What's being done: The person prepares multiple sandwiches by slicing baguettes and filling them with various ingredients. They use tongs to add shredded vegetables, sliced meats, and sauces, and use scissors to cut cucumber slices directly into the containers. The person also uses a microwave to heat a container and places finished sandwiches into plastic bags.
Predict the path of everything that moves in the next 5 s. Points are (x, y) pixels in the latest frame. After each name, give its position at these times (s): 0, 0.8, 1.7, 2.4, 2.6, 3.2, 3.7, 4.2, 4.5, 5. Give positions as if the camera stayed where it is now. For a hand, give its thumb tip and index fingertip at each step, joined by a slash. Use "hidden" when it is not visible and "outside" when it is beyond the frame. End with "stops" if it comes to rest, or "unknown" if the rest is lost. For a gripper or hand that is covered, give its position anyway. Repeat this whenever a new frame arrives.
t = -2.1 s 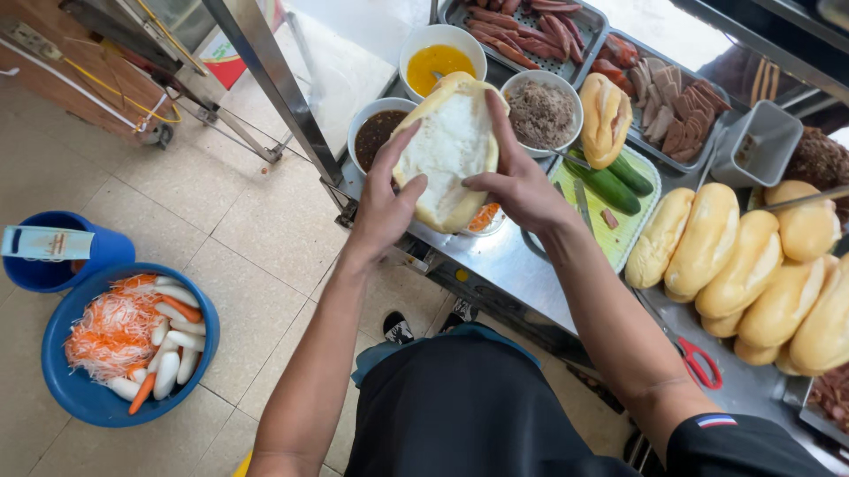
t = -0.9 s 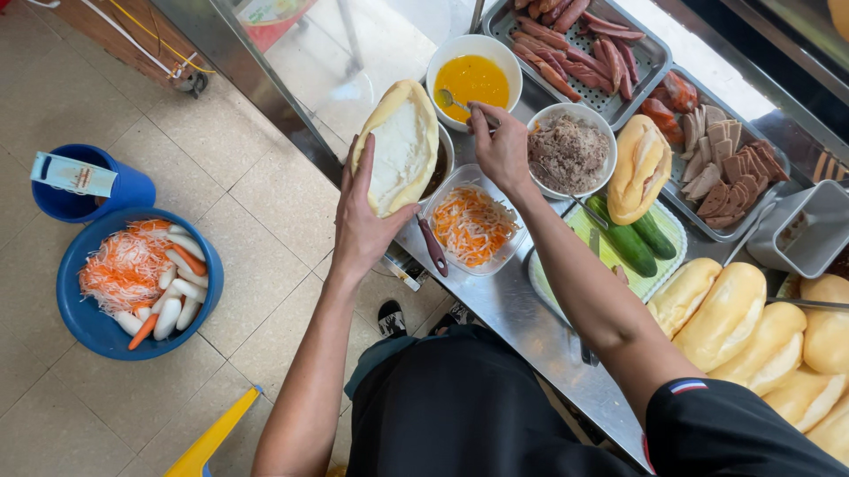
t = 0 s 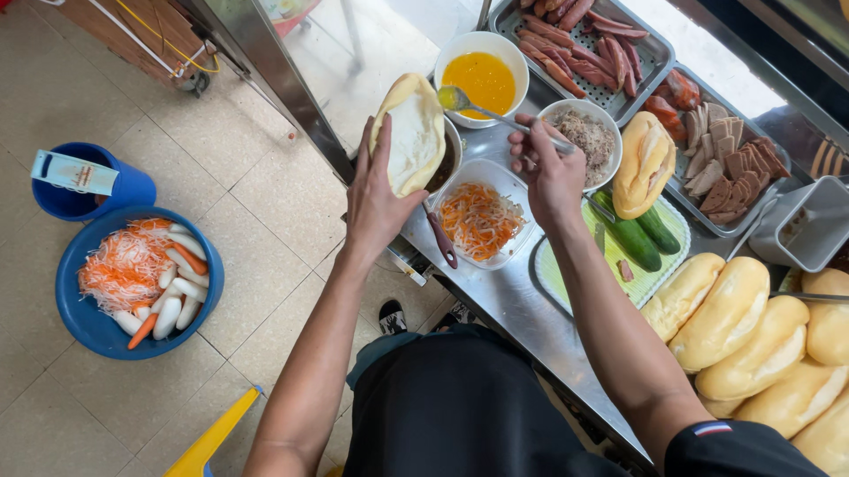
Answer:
split baguette: (410, 135) (448, 119) (459, 128) (497, 128) (498, 129) (549, 136) (559, 123) (552, 124) (550, 104) (525, 129)
small metal spoon: (501, 118) hidden hidden hidden hidden (490, 93) stops
long metal spoon: hidden hidden (590, 202) (605, 200) (595, 202) (612, 162) (615, 178) (623, 163) (548, 231) (632, 171)
left hand: (425, 197)/(386, 112) (443, 190)/(422, 115) (450, 180)/(438, 108) (485, 186)/(474, 106) (491, 190)/(479, 107) (525, 194)/(532, 105) (518, 196)/(539, 112) (520, 200)/(528, 111) (512, 180)/(533, 95) (491, 201)/(508, 115)
right hand: (533, 127)/(517, 119) (518, 165)/(510, 145) (574, 201)/(590, 177) (593, 195)/(590, 188) (585, 196)/(582, 187) (616, 196)/(616, 180) (643, 191)/(627, 183) (613, 179)/(615, 159) (564, 264)/(563, 245) (651, 185)/(637, 177)

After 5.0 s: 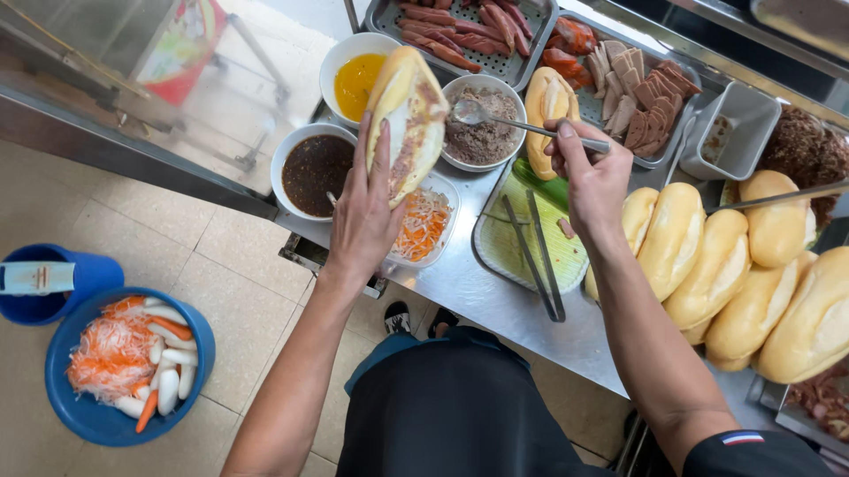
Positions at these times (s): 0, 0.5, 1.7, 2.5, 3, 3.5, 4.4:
split baguette: (407, 123) (559, 170) (752, 310) (719, 311) (773, 307) (669, 192) (610, 136)
left hand: (408, 200)/(377, 120) (571, 281)/(564, 165) (812, 439)/outside (745, 417)/(765, 332) outside (761, 331)/(752, 223) (647, 249)/(633, 143)
right hand: (554, 133)/(541, 129) (685, 243)/(698, 218) outside outside outside outside (665, 186)/(662, 155)

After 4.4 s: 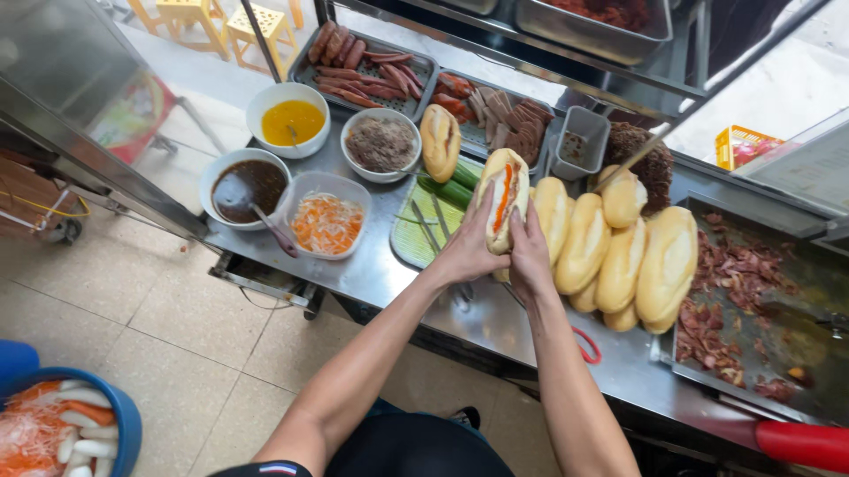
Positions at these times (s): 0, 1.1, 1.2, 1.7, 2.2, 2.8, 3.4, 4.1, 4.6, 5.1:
split baguette: (503, 199) (493, 165) (493, 165) (493, 165) (493, 165) (493, 165) hidden hidden hidden hidden
clear plastic bag: hidden outside outside (534, 42) (597, 363) outside outside outside outside outside
left hand: (514, 259)/(485, 178) outside outside (434, 73)/(461, 30) (592, 369)/(582, 367) outside outside outside outside outside

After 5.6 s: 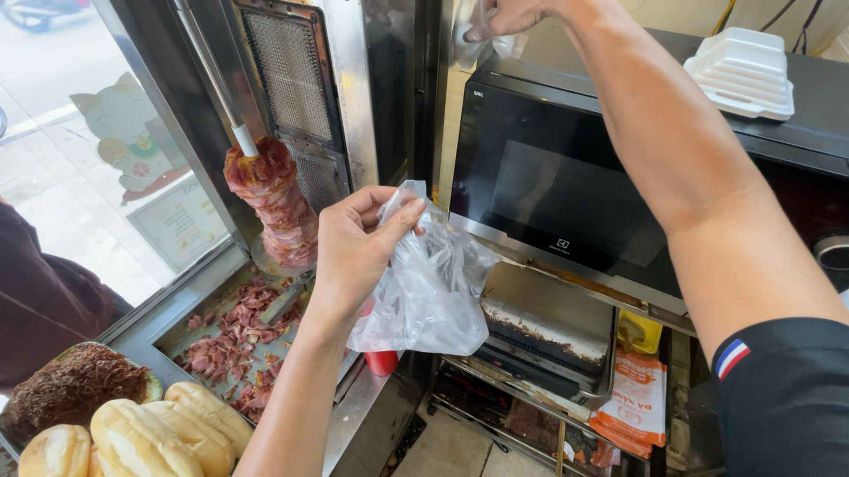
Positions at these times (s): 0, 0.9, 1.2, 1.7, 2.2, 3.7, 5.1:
clear plastic bag: (424, 285) (452, 259) (454, 257) (443, 256) (378, 307) outside hidden
left hand: (419, 205)/(419, 205) (437, 173)/(438, 170) (443, 171)/(444, 170) (426, 170)/(429, 169) (311, 255)/(320, 245) outside unknown

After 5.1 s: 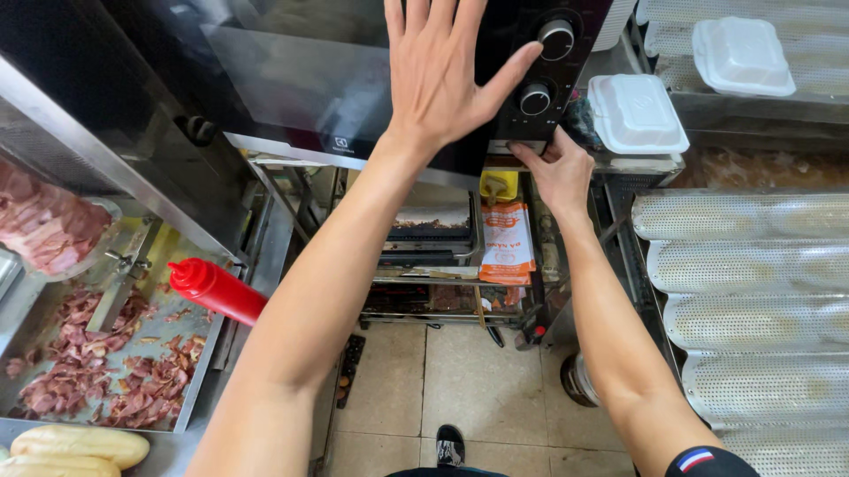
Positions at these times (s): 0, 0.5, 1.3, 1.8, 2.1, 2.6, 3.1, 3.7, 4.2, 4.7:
black microwave door: hidden (193, 198) (179, 278) (179, 278) hidden hidden hidden hidden hidden hidden
white foam takeaway box: hidden (351, 40) (351, 259) outside outside outside outside outside outside outside
right hand: (518, 142)/(539, 121) (375, 34)/(405, 29) (389, 241)/(382, 230) outside outside outside outside outside outside outside

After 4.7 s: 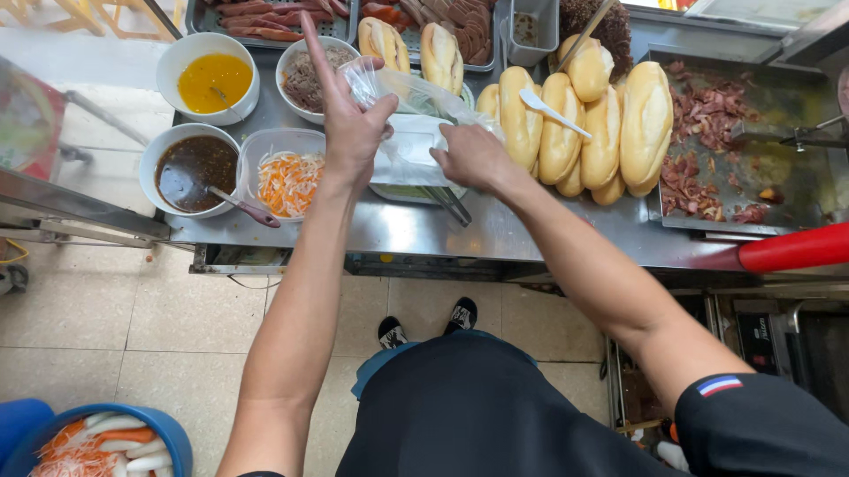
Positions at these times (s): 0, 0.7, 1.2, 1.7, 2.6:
clear plastic bag: (418, 126) (548, 97) (706, 89) hidden hidden
white foam takeaway box: (409, 148) (559, 100) (726, 119) hidden hidden
left hand: (390, 110)/(303, 27) outside outside (621, 82)/(618, 60) (634, 113)/(624, 114)
right hand: (428, 155)/(442, 134) (665, 24)/outside outside unknown

